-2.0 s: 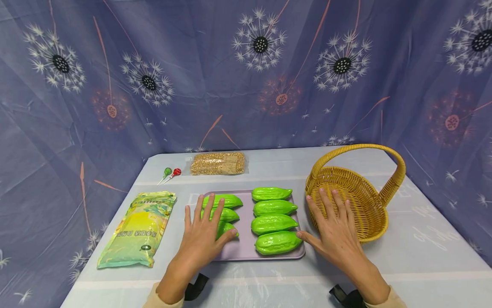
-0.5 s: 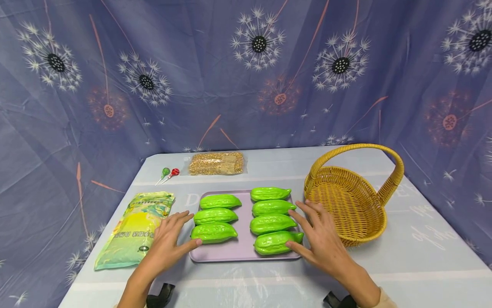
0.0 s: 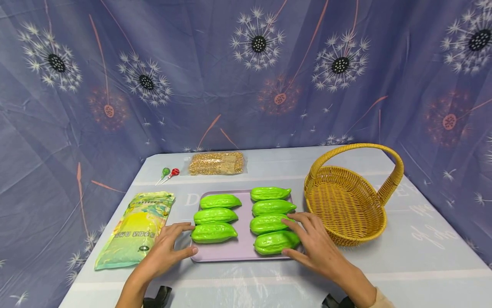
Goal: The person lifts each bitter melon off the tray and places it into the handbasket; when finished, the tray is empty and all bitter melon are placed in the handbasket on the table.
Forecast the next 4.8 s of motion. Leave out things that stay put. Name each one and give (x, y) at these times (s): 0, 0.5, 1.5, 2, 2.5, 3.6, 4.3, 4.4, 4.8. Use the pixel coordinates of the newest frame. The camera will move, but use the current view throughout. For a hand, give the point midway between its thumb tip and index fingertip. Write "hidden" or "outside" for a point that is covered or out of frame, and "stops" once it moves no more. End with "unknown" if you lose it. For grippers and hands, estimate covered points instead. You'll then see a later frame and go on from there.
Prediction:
green bitter melon: (277, 243) (276, 243) (276, 243) (276, 243) (277, 243) (309, 213) (323, 204) (325, 203) (329, 200)
right hand: (283, 239) (280, 244) (278, 246) (279, 247) (280, 246) (312, 217) (327, 208) (329, 207) (334, 203)

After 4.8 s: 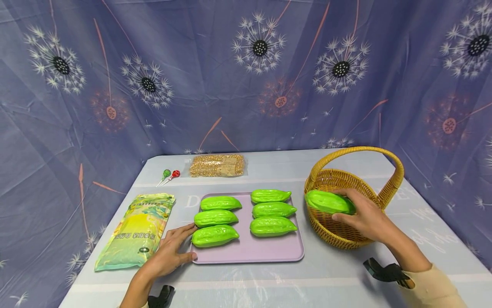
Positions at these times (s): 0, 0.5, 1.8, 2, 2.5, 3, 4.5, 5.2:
green bitter melon: (330, 203) (337, 195) (336, 182) (335, 182) (332, 187) stops
right hand: (335, 205) (341, 195) (341, 181) (340, 182) (338, 185) (339, 188) (340, 184) (337, 180)

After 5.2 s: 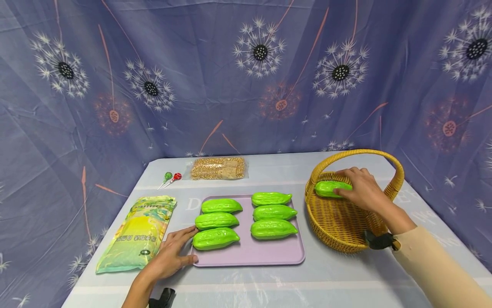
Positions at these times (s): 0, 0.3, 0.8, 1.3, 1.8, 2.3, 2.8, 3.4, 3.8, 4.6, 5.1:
green bitter melon: (273, 229) (273, 229) (273, 229) (273, 229) (273, 229) (273, 229) (273, 229) (273, 229) (272, 231) (273, 230) (284, 222)
right hand: (338, 182) (335, 187) (326, 200) (303, 218) (284, 231) (279, 229) (275, 229) (273, 229) (272, 232) (273, 232) (285, 224)

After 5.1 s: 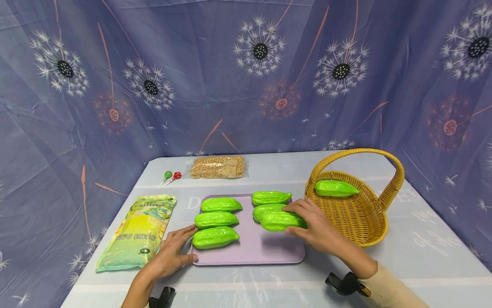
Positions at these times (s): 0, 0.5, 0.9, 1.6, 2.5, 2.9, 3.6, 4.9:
green bitter melon: (284, 222) (305, 209) (318, 203) (331, 198) (334, 190) (332, 191) (329, 196) (329, 201)
right hand: (284, 223) (307, 210) (320, 204) (334, 198) (337, 189) (334, 191) (332, 196) (330, 200)

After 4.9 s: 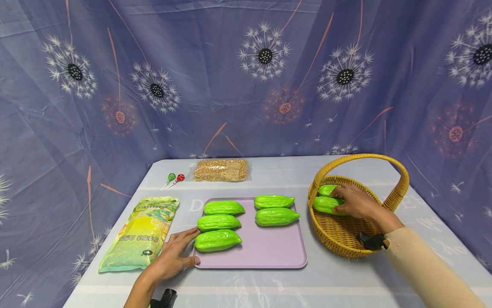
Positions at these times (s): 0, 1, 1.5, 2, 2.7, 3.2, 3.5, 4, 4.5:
right hand: (334, 205) (331, 204) (332, 206) (331, 204) (329, 198) (320, 203) (310, 209) (287, 218) (278, 219)

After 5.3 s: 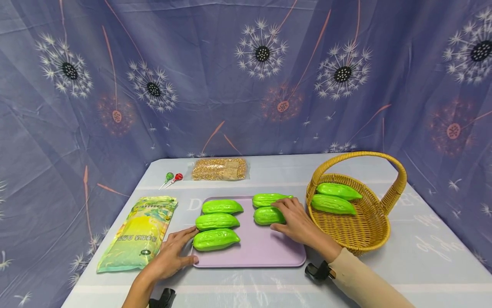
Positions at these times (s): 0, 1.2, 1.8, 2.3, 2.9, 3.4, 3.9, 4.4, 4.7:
green bitter melon: (274, 216) (272, 223) (272, 224) (272, 223) (274, 222) (278, 218) (292, 214) (308, 210) (318, 208)
right hand: (271, 218) (269, 223) (269, 224) (272, 222) (274, 221) (280, 218) (296, 214) (313, 210) (324, 210)

